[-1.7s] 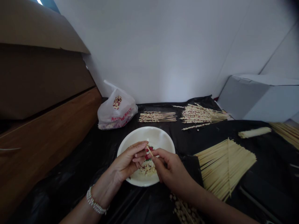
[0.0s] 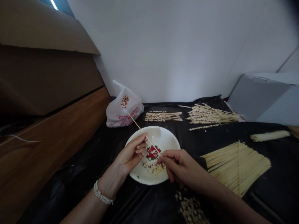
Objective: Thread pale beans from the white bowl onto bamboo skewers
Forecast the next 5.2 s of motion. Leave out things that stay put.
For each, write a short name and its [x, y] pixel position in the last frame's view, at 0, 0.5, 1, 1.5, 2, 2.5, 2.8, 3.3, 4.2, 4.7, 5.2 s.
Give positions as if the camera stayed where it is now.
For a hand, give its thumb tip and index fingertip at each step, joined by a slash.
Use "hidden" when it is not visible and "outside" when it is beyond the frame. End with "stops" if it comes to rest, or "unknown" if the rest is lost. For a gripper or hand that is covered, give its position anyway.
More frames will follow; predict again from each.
bamboo skewer: [156, 150] [161, 149] [163, 151] [165, 152] [184, 175] [179, 175] [176, 177] [172, 174] [170, 176] [171, 175] [168, 175]
handful of pale beans: [139, 151] hidden hidden hidden [149, 149] [143, 151] [144, 150] [141, 148] [141, 148] [140, 147] [138, 147]
left hand: [146, 137]/[146, 136] [159, 146]/[161, 147] [151, 139]/[151, 139] [154, 139]/[156, 141] [153, 143]/[156, 138] [149, 139]/[153, 136] [148, 142]/[152, 136] [144, 137]/[146, 134] [144, 137]/[145, 134] [144, 137]/[144, 133] [142, 137]/[143, 133]
right hand: [160, 159]/[157, 169] [162, 156]/[159, 164] [167, 153]/[166, 166] [166, 156]/[166, 167] [164, 156]/[162, 164] [161, 164]/[158, 169] [160, 162]/[156, 170] [158, 164]/[152, 169] [158, 166]/[152, 170] [159, 164]/[152, 170] [156, 166]/[150, 172]

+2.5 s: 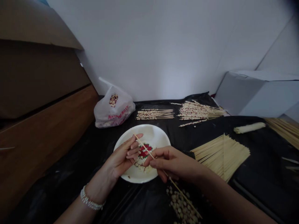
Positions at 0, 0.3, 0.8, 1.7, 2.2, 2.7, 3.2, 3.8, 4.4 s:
bamboo skewer: [164, 172] [162, 174] [158, 172] [157, 174] [158, 173] [155, 173] [155, 173] [154, 173] [145, 160]
handful of pale beans: [131, 151] [132, 150] [129, 148] [129, 148] [128, 147] [126, 148] [127, 148] [127, 147] [123, 145]
left hand: [137, 139]/[142, 134] [137, 141]/[141, 135] [132, 136]/[134, 133] [132, 136]/[133, 133] [132, 136]/[132, 133] [130, 136]/[131, 133] [131, 137]/[131, 133] [130, 134]/[131, 133] [125, 133]/[126, 131]
right hand: [147, 163]/[144, 169] [146, 161]/[143, 169] [144, 163]/[139, 168] [145, 165]/[139, 170] [145, 164]/[139, 169] [142, 166]/[137, 171] [142, 166]/[137, 170] [143, 166]/[135, 170] [143, 167]/[141, 180]

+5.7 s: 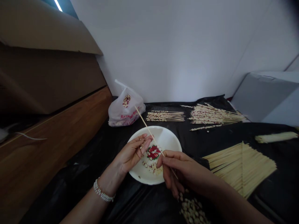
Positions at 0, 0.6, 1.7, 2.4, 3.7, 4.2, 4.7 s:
bamboo skewer: [160, 149] [139, 162] [168, 177] [167, 177] [166, 177] stops
handful of pale beans: [142, 148] [139, 142] [146, 150] [140, 146] stops
left hand: [145, 141]/[147, 134] [139, 134]/[145, 131] [151, 141]/[156, 139] [145, 137]/[145, 134] stops
right hand: [160, 156]/[158, 167] [156, 172]/[152, 183] [157, 161]/[158, 168] [158, 169]/[155, 171] [159, 171]/[154, 171] [156, 171]/[150, 169] [156, 171]/[150, 169]

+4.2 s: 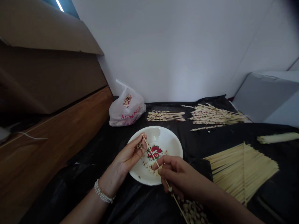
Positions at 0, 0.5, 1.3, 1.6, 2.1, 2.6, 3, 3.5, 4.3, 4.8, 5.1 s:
left hand: [143, 137]/[144, 133] [145, 137]/[145, 134] [148, 146]/[150, 135] [144, 140]/[144, 134] [143, 139]/[144, 131] [145, 138]/[145, 132] [144, 138]/[145, 132] [145, 139]/[146, 132] stops
right hand: [157, 171]/[151, 170] [156, 171]/[150, 169] [156, 163]/[155, 166] [155, 174]/[154, 176] [156, 176]/[153, 176] [156, 175]/[153, 174] [157, 175]/[153, 174] [157, 174]/[153, 172] [156, 173]/[152, 173] [156, 173]/[152, 173] [156, 173]/[150, 171]

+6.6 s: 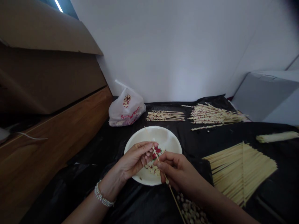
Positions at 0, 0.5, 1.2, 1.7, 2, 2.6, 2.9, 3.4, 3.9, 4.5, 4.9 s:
bamboo skewer: [168, 184] [164, 177] [162, 178] [162, 178] [161, 178] [162, 177] [162, 177] [161, 178] [168, 181] [164, 176] [159, 178]
handful of pale beans: [146, 154] [142, 148] [140, 147] [140, 147] [140, 148] [140, 145] [140, 145] [142, 147] [146, 151] [140, 149] [138, 147]
left hand: [153, 143]/[157, 143] [146, 141]/[148, 135] [144, 138]/[146, 133] [144, 138]/[146, 133] [144, 138]/[146, 133] [140, 133]/[144, 132] [142, 133]/[143, 133] [145, 137]/[148, 136] [151, 142]/[156, 142] [145, 140]/[149, 134] [142, 138]/[144, 132]
right hand: [153, 162]/[157, 168] [152, 165]/[156, 171] [153, 170]/[154, 175] [153, 169]/[153, 174] [153, 169]/[152, 173] [152, 168]/[153, 174] [152, 169]/[153, 173] [151, 167]/[154, 172] [154, 160]/[155, 167] [152, 165]/[154, 171] [152, 174]/[153, 177]

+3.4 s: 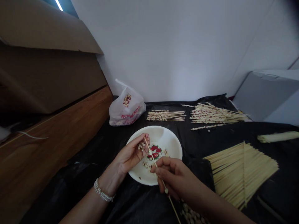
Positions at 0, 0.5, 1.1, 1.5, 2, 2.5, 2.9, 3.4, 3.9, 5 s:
bamboo skewer: [161, 178] [168, 181] [164, 177] [159, 178] [160, 178] [160, 178] [161, 178] [160, 178] [161, 179] [163, 179]
handful of pale beans: [142, 147] [146, 151] [140, 149] [137, 147] [139, 147] [139, 147] stops
left hand: [145, 137]/[147, 136] [150, 142]/[156, 141] [145, 140]/[149, 134] [142, 137]/[144, 132] [144, 138]/[146, 132] [144, 137]/[146, 132] [144, 138]/[147, 133] [143, 135]/[146, 133] [145, 137]/[148, 136] [143, 140]/[148, 136]
right hand: [151, 167]/[154, 172] [153, 160]/[155, 167] [152, 165]/[154, 171] [152, 174]/[153, 178] [152, 171]/[152, 175] [152, 172]/[152, 176] [152, 170]/[152, 175] [151, 171]/[152, 175] [151, 171]/[152, 176] [153, 164]/[154, 170]

